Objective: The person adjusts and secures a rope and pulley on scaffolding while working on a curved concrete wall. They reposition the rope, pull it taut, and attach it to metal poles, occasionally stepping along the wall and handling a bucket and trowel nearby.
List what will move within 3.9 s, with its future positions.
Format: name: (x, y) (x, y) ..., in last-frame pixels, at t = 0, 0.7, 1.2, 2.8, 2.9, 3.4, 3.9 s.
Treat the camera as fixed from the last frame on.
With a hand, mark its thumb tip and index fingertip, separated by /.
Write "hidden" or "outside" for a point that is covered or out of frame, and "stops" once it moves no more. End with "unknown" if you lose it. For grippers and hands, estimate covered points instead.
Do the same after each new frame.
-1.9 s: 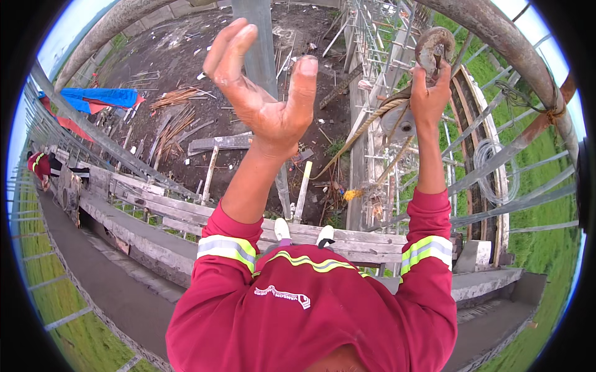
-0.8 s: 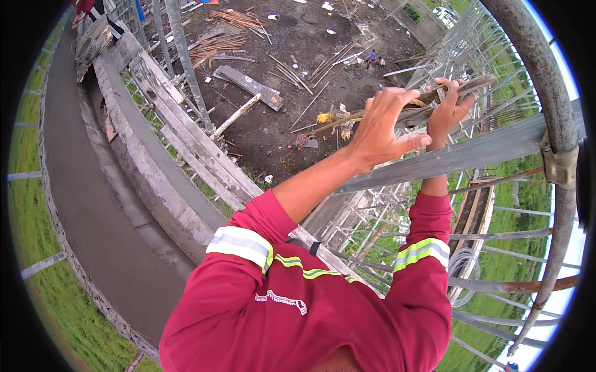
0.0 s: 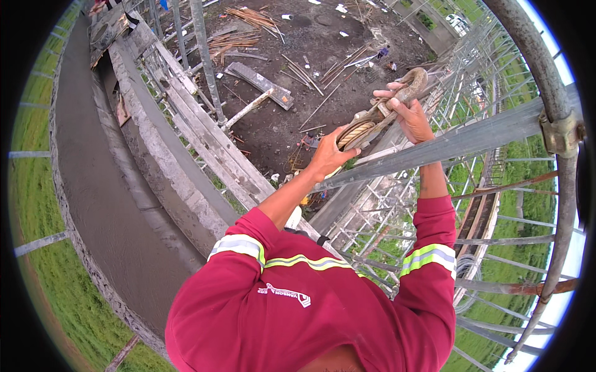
rusty hook pulley with rope: (377, 119) (381, 128) (363, 103) outside outside outside outside
left hand: (359, 151)/(354, 128) (354, 163)/(344, 131) (247, 12)/outside outside outside outside outside
right hand: (395, 100)/(389, 86) (376, 115)/(383, 107) (379, 79)/(373, 80) outside outside outside outside

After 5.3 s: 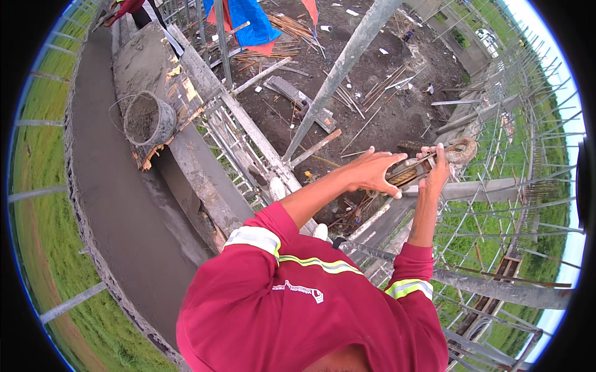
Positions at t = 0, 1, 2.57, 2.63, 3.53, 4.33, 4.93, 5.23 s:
rusty hook pulley with rope: (421, 166) (460, 66) (374, 23) (367, 19) (273, 54) (284, 74) (257, 95) (276, 101)
left hand: (397, 192)/(401, 152) (379, 48)/(367, 32) (366, 54)/(349, 26) (360, 54)/(340, 26) (277, 82)/(272, 73) (277, 107)/(266, 86) (195, 180)/(195, 183) (223, 222)/(216, 227)
right hand: (440, 147)/(432, 151) (478, 48)/(475, 51) outside/(383, 5) (385, 0)/(383, 8) (459, 17)/(429, 12) (300, 31)/(305, 35) (249, 59)/(258, 71) (266, 65)/(274, 76)

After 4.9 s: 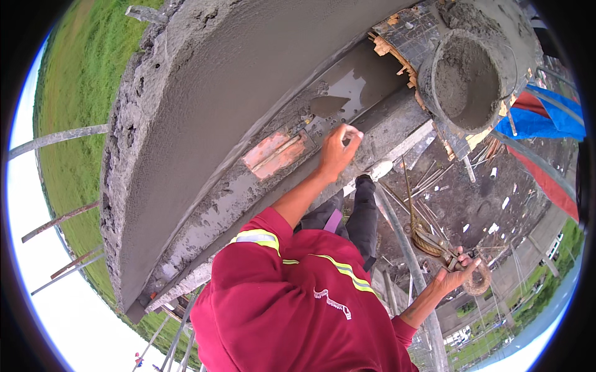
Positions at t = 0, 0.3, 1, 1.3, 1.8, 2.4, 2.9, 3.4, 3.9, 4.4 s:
rusty hook pulley with rope: (445, 255) (433, 268) (425, 256) (430, 244) (431, 253) (427, 257) (452, 249) (470, 252) (467, 261) (456, 290)
mortar bucket with wire handle: (464, 84) (464, 84) (464, 84) (464, 84) (464, 84) (464, 84) (464, 84) (473, 75) (498, 110) (524, 129)
wooden plastering float: (276, 153) (269, 152) (278, 155) (309, 144) (479, 16) (487, 1) (480, 2) stops
pointed steel trowel: (321, 108) (321, 108) (284, 127) (310, 93) hidden outside outside stops
left hand: (363, 147)/(359, 141) (303, 134)/(295, 124) (271, 162)/(267, 152) (287, 150)/(284, 134) (495, 4)/outside unknown
right hand: (479, 264)/(465, 267) (466, 275)/(454, 279) (455, 263)/(444, 266) (455, 246)/(444, 251) (448, 256)/(438, 259) (442, 262)/(433, 263) (467, 255)/(459, 255) (481, 256)/(476, 255) (478, 265)/(474, 264) (468, 301)/(460, 303)

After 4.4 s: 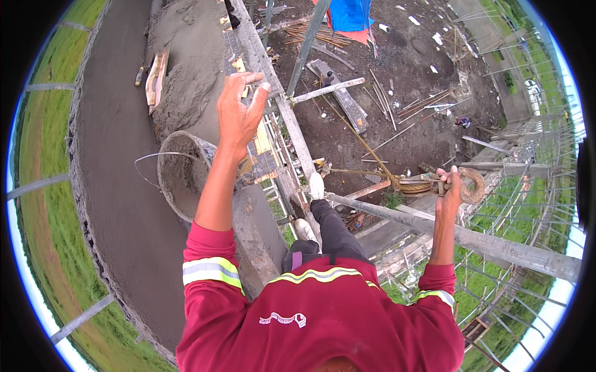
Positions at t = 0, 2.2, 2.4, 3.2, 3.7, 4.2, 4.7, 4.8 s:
rusty hook pulley with rope: (430, 185) (439, 106) (441, 97) (464, 85) outside outside outside outside
right hand: (453, 168)/(451, 180) (466, 95)/(462, 99) (467, 84)/(464, 92) (475, 77)/(473, 81) outside outside outside outside

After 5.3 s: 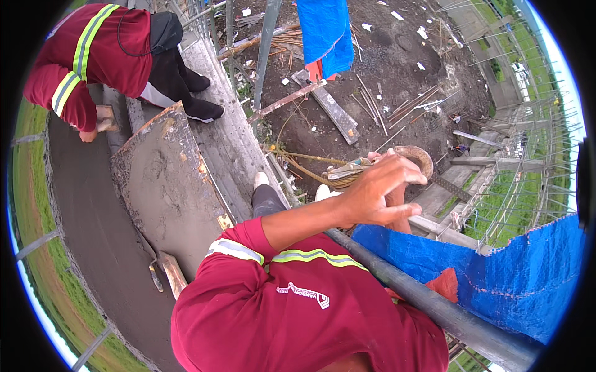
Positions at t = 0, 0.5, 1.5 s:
rusty hook pulley with rope: (361, 167) (377, 184) (327, 140)
left hand: (412, 233)/(425, 195) (368, 202)/(370, 173) (325, 158)/(317, 137)
right hand: (391, 152)/(387, 164) (387, 174)/(385, 173) (349, 291)/(352, 288)

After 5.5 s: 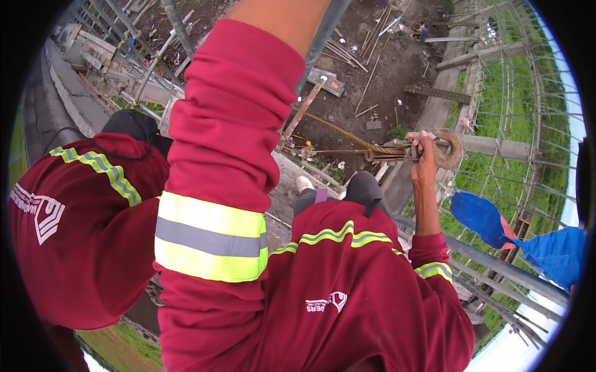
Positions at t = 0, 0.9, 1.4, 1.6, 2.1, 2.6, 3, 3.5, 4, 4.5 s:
rusty hook pulley with rope: (405, 152) (423, 95) (396, 28) (381, 2) (338, 22) (317, 43) (303, 44) (307, 47) (286, 51) (253, 64)
right hand: (424, 133)/(422, 145) (435, 78)/(433, 86) outside/(424, 6) outside (340, 4)/(344, 10) (315, 29)/(317, 34) (303, 31)/(305, 36) (303, 35)/(312, 43) (315, 42)/(313, 37) (243, 75)/(251, 66)

